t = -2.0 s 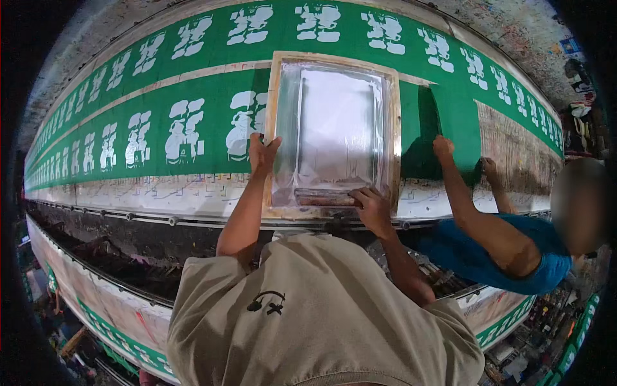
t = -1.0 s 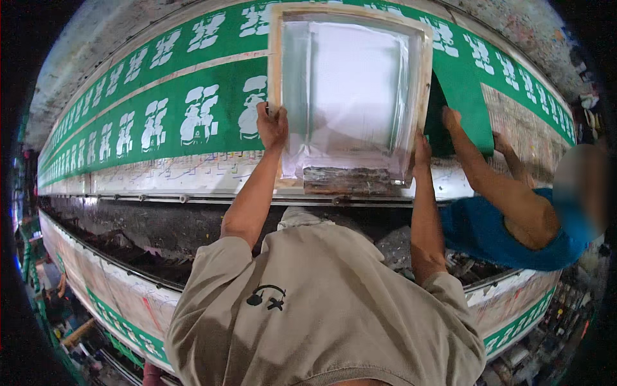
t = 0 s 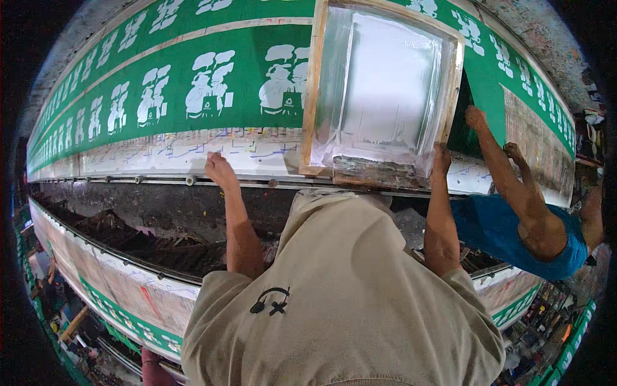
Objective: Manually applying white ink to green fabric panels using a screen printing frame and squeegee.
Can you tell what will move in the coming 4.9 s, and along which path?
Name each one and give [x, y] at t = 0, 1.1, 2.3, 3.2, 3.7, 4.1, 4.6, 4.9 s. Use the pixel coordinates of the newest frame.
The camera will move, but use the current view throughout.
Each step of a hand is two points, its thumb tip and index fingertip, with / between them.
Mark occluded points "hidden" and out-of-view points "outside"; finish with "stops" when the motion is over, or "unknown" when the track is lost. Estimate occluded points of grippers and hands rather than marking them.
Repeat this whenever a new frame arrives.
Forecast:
left hand: [210, 151]/[219, 155] [326, 164]/[338, 150] [325, 165]/[333, 154] [323, 165]/[331, 155] [322, 165]/[330, 156] [310, 162]/[318, 154] [295, 158]/[305, 158] [209, 197]/[225, 189]
right hand: [436, 142]/[434, 142] [376, 185]/[382, 169] [371, 191]/[378, 177] stops

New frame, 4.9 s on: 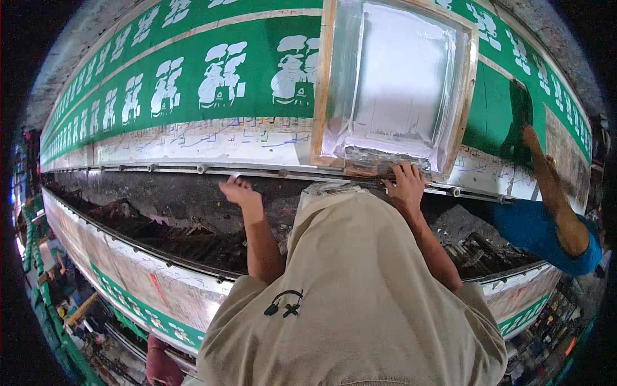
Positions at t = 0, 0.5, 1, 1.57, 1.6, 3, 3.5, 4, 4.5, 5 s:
wooden-handled squeegee: [386, 164] [386, 163] [385, 163] [386, 162] [385, 161] [396, 132] [395, 133] [392, 135] stops
left hand: [220, 182]/[237, 174] [228, 181]/[244, 169] [231, 202]/[245, 179] [246, 178]/[264, 170] [246, 182]/[263, 172] [351, 145]/[347, 122] [357, 144]/[353, 120] [354, 143]/[355, 133] [346, 141]/[352, 134] [285, 143]/[294, 143]
right hand: [387, 182]/[393, 167] [388, 181]/[394, 166] [392, 181]/[396, 165] [391, 181]/[397, 164] [391, 181]/[396, 164] [413, 149]/[415, 139] [411, 149]/[413, 139] stops

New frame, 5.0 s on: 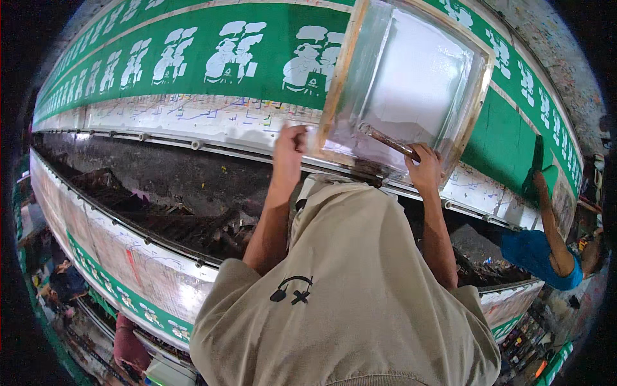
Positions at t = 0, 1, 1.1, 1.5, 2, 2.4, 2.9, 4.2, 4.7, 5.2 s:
wooden screen printing frame: [410, 91] [410, 91] [410, 91] [410, 91] [410, 91] [410, 91] [410, 91] [465, 120] [454, 122] [462, 123]
wooden-handled squeegee: [392, 143] [394, 144] [394, 144] [391, 144] [389, 144] [389, 150] [387, 152] [489, 161] [482, 167] [471, 84]
left hand: [290, 131]/[299, 132] [229, 195]/[254, 169] [233, 195]/[257, 172] [245, 181]/[270, 167] [238, 190]/[269, 165] [239, 187]/[269, 166] [251, 159]/[270, 157] [424, 115]/[410, 113] [408, 118]/[401, 113] [460, 81]/[454, 73]
right hand: [408, 158]/[410, 148] [406, 157]/[410, 147] [406, 157]/[409, 147] [405, 159]/[409, 148] [403, 161]/[407, 149] [406, 167]/[412, 153] [409, 170]/[412, 158] [486, 172]/[484, 170] [480, 178]/[480, 174] [480, 102]/[482, 100]

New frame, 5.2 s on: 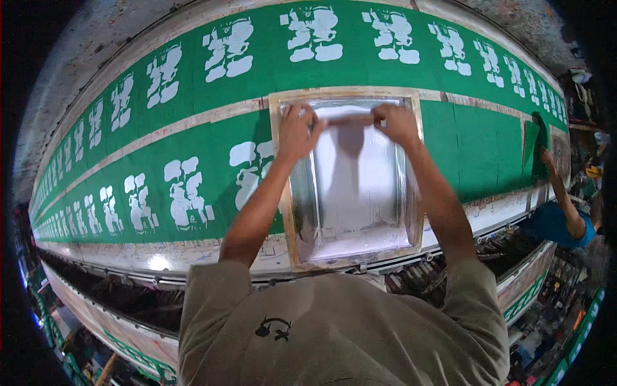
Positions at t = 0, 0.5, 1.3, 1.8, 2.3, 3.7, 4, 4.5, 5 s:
wooden screen printing frame: [350, 179] [350, 179] [351, 177] [346, 179] [354, 174] [425, 168] [425, 168] [421, 172] [435, 164]
wooden-handled squeegee: [349, 120] [348, 234] [347, 230] [358, 211] [406, 183] [422, 195] [422, 221] [425, 183] [476, 173]
left hand: [325, 132]/[316, 125] [328, 245]/[320, 231] [271, 200]/[263, 204] [288, 213]/[279, 210] [293, 201]/[281, 196] [406, 203]/[402, 190] [399, 229]/[393, 220] [370, 202]/[362, 198] [397, 183]/[387, 179]
right hand: [375, 130]/[377, 125] [371, 235]/[374, 222] [373, 233]/[372, 227] [383, 214]/[381, 203] [411, 190]/[414, 179] [436, 194]/[440, 185] [439, 221]/[439, 213] [443, 181]/[443, 171] [476, 184]/[475, 179]

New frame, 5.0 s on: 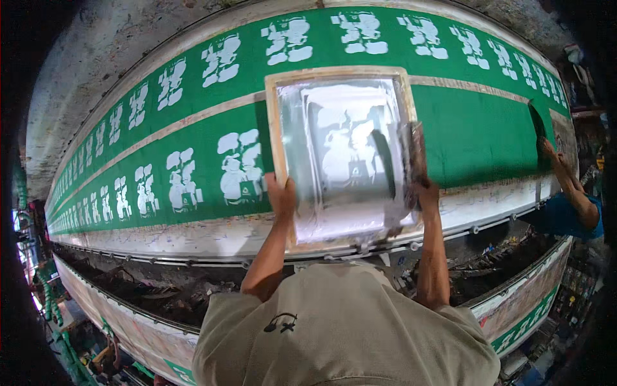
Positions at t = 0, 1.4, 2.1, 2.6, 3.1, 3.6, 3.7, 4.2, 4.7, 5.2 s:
wooden screen printing frame: [345, 156] [401, 152] [397, 156] [423, 143] [453, 149] [454, 148] [454, 148] [454, 148] [459, 151] [486, 140]
wooden-handled squeegee: [413, 164] [406, 213] [403, 150] [475, 150] [488, 165] [456, 106] [458, 134] [462, 192] [459, 123] [513, 145]
left hand: [290, 178]/[280, 174] [389, 219]/[382, 206] [344, 186]/[335, 184] [379, 163]/[370, 161] [416, 170]/[410, 161] [445, 112]/[439, 103] [447, 138]/[443, 130] [424, 182]/[415, 173] [421, 172]/[409, 166] [461, 149]/[450, 145]
right hand: [413, 177]/[415, 172] [423, 209]/[424, 200] [428, 148]/[422, 138] [472, 167]/[474, 161] [491, 180]/[494, 170] [471, 115]/[468, 110] [470, 139]/[469, 133] [478, 196]/[475, 189] [476, 127]/[473, 120] [513, 164]/[511, 160]

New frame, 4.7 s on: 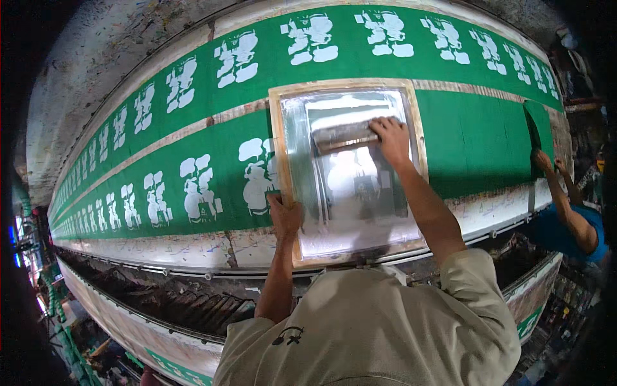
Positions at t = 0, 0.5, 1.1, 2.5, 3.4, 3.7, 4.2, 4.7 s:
wooden screen printing frame: [349, 172] [406, 150] [433, 157] [421, 161] [477, 156] stops
wooden-handled squeegee: [352, 137] [458, 152] [439, 181] [425, 124] [505, 168] [487, 153] [483, 206] [476, 204]
left hand: [293, 201]/[280, 195] [354, 169]/[340, 165] [402, 176]/[392, 168] [372, 187]/[360, 183] [441, 172]/[434, 165] [478, 149]/[472, 136] [470, 212]/[471, 200] [443, 175]/[432, 177]
right hand: [379, 138]/[374, 130] [456, 178]/[456, 172] [460, 189]/[461, 180] [447, 133]/[446, 123] [507, 186]/[510, 174] [503, 156]/[502, 148] [492, 206]/[494, 194] [494, 203]/[489, 197]

